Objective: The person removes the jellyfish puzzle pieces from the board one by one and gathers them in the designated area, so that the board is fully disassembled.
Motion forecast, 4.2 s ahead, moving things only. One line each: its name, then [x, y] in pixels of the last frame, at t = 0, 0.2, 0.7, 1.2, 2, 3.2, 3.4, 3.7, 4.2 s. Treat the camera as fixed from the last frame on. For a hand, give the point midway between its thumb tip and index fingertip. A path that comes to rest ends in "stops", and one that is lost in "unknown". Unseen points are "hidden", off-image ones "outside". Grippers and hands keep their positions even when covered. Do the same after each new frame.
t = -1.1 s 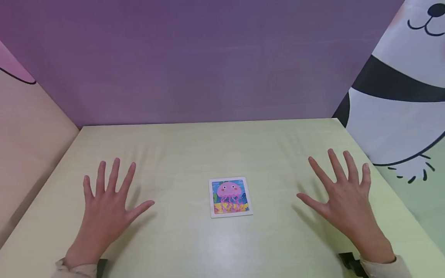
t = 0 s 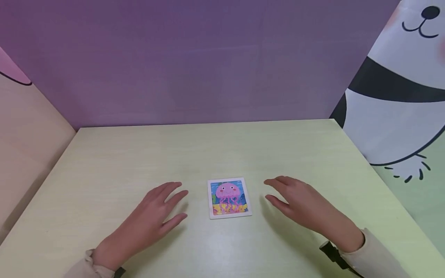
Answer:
left hand: [195, 201] [206, 203] [232, 208] [239, 203] [238, 207] [239, 209] [240, 209] [239, 208] [238, 206]
right hand: [274, 188] [265, 188] [250, 176] [248, 181] [246, 185] [247, 186] [247, 186] [246, 188] [246, 183]

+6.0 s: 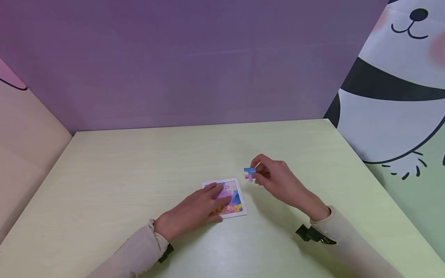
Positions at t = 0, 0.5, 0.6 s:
blue and pink corner puzzle piece with cheek: [250, 175] [275, 165] [280, 162]
right hand: [260, 172] [285, 164] [289, 161]

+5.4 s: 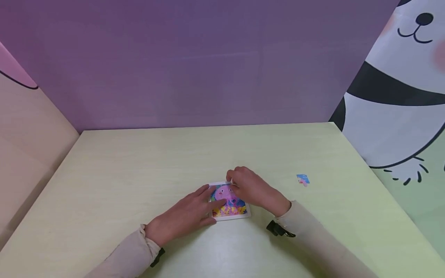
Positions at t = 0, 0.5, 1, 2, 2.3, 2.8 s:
pink puzzle piece with jellyfish eyes: [225, 189] [225, 190] [225, 190] [225, 189] [230, 183] [239, 180]
right hand: [239, 184] [234, 185] [236, 185] [236, 183] [240, 179] [249, 178]

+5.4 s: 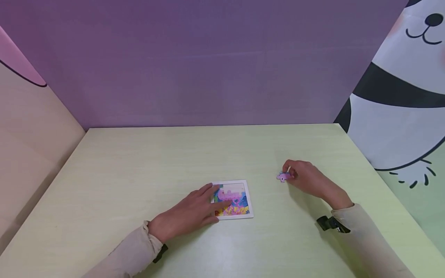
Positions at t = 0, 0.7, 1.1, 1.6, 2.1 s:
right hand: [291, 177] [290, 178] [290, 177] [283, 171] [264, 171]

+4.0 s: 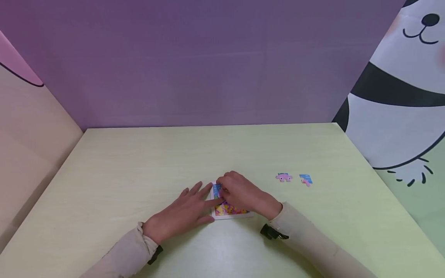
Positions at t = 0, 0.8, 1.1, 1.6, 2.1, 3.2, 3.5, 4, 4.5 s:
mostly blue corner puzzle piece: [217, 190] [218, 189] [218, 188] [219, 189] [224, 183] [252, 177] [259, 173] [263, 177] [263, 179]
right hand: [229, 189] [228, 187] [229, 186] [231, 184] [233, 180] [262, 174] [268, 171] [271, 173] [272, 175]

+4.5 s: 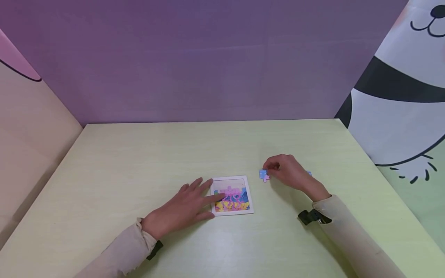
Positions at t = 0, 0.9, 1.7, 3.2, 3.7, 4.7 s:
right hand: [273, 172] [268, 170] [250, 186] [249, 194] stops

